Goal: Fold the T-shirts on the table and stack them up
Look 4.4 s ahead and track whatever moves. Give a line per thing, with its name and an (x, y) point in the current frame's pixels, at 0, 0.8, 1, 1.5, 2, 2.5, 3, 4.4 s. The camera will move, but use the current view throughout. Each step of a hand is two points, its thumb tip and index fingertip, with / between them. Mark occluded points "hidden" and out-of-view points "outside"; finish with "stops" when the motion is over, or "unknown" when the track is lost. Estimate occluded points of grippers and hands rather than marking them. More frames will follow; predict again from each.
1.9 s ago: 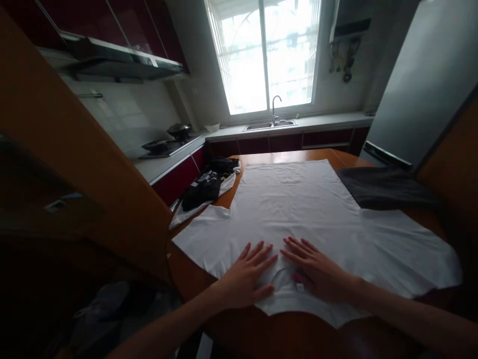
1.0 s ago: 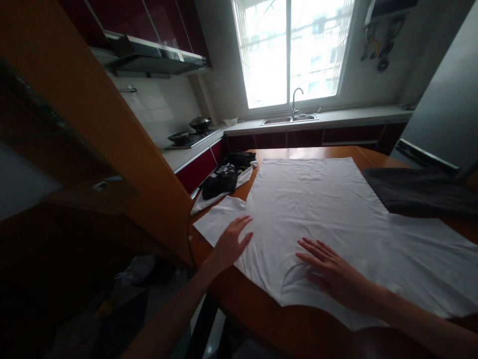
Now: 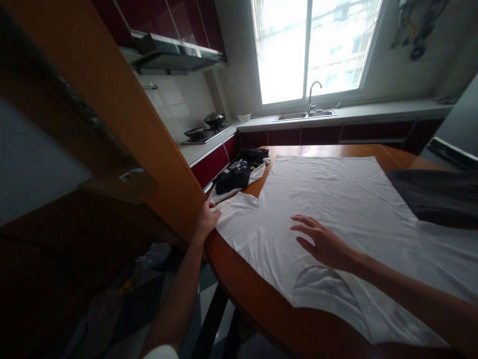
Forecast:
left hand: (218, 209)/(215, 207) (262, 186)/(265, 186) (264, 193)/(269, 191) (267, 197)/(270, 195) (268, 194)/(269, 195) (279, 205)/(284, 197) (278, 200)/(283, 203) (279, 201)/(279, 191)
right hand: (300, 238)/(289, 232) (280, 224)/(277, 225) (284, 221)/(278, 223) (290, 229)/(285, 226) (291, 230)/(284, 229) (286, 234)/(280, 233) (275, 248)/(271, 232) (274, 248)/(273, 227)

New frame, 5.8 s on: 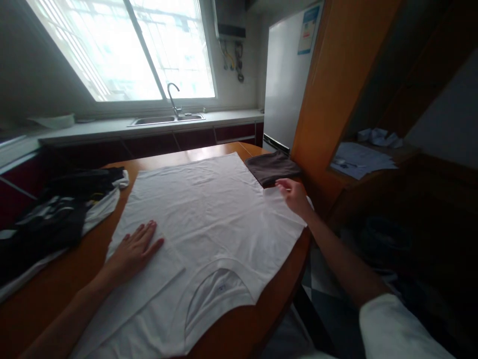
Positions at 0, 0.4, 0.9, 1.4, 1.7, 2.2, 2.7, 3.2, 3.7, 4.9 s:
left hand: (158, 239)/(158, 223) (158, 238)/(157, 223) (161, 239)/(157, 225) (162, 240)/(158, 225) (162, 240)/(157, 225) (212, 248)/(222, 236) (232, 236)/(240, 233) (249, 214)/(258, 212) (280, 209)/(270, 192) (294, 262)/(290, 236)
right hand: (279, 186)/(275, 184) (313, 198)/(315, 205) (309, 200)/(310, 204) (279, 184)/(282, 185) (247, 188)/(249, 190) (245, 191)/(244, 192) (246, 191)/(245, 193) (252, 173)/(249, 175) (262, 163)/(259, 166) (254, 173)/(249, 173)

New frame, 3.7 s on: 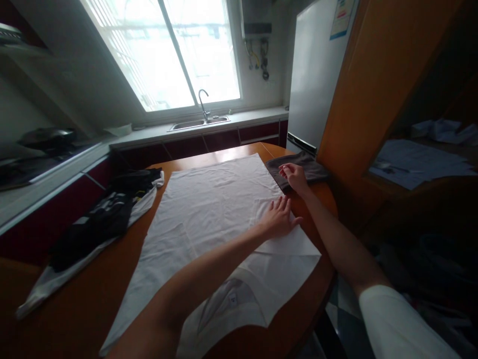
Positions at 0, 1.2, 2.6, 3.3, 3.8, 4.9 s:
left hand: (301, 218)/(291, 198) (314, 287)/(311, 253) (181, 241)/(178, 228) (182, 242)/(181, 226) (178, 241)/(177, 226) (186, 248)/(185, 231)
right hand: (282, 166)/(279, 169) (273, 176)/(268, 176) (263, 211)/(262, 198) (266, 212)/(265, 200) (269, 207)/(268, 195) (264, 217)/(261, 206)

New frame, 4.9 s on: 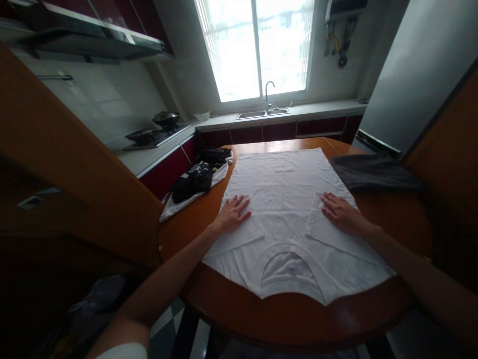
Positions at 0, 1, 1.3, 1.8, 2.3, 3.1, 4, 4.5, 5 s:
left hand: (250, 212)/(249, 200) (250, 214)/(249, 202) (248, 212)/(247, 201) (246, 210)/(246, 200) (249, 211)/(247, 197) (251, 226)/(258, 214) (228, 272)/(262, 265) (205, 257)/(220, 249) (209, 260)/(219, 260)
right hand: (323, 209)/(319, 198) (325, 210)/(321, 200) (325, 209)/(323, 199) (330, 203)/(330, 195) (321, 209)/(319, 195) (323, 219)/(314, 203) (357, 286)/(337, 278) (395, 273)/(376, 261) (393, 271)/(378, 264)

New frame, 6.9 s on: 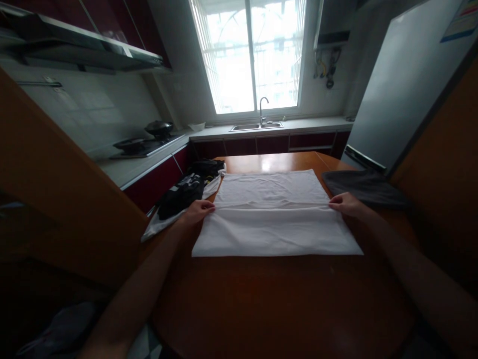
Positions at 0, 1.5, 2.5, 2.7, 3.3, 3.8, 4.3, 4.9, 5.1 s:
left hand: (219, 209)/(216, 209) (260, 218)/(260, 207) (217, 210)/(214, 211) (216, 210)/(214, 211) (251, 218)/(248, 205) (264, 233)/(264, 216) (255, 220)/(254, 208) stops
right hand: (327, 205)/(329, 208) (285, 216)/(284, 204) (330, 207)/(330, 208) (331, 205)/(329, 206) (295, 219)/(296, 206) (284, 231)/(284, 214) (299, 213)/(305, 201) (298, 214)/(302, 203) (298, 214)/(301, 203)

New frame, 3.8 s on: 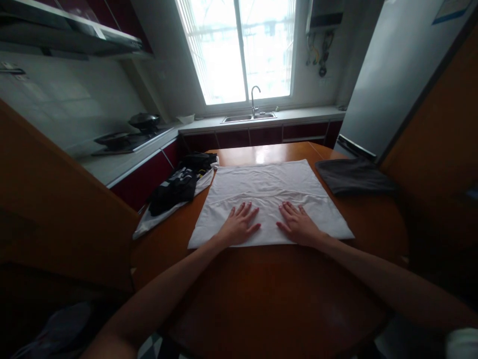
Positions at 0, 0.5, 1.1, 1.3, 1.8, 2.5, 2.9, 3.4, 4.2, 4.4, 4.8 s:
white T-shirt: (266, 201) (266, 201) (266, 201) (266, 201) (266, 201) (268, 204) (267, 204) (266, 213) (271, 219) (269, 216) (268, 213)
left hand: (259, 224)/(258, 208) (250, 213)/(248, 201) (248, 213)/(246, 202) (248, 213)/(245, 202) (212, 237)/(219, 226) (187, 250)/(201, 246) (190, 248)/(198, 246) (179, 260)/(188, 260) (169, 202)/(171, 199) (199, 195)/(199, 195) (205, 191)/(204, 192)
right hand: (278, 222)/(278, 206) (293, 203)/(298, 191) (292, 205)/(295, 193) (292, 204)/(295, 194) (321, 218)/(315, 213) (345, 240)/(339, 235) (346, 237)/(339, 236) (357, 245)/(350, 244) (347, 174)/(345, 177) (319, 178)/(320, 178) (314, 177)/(315, 179)

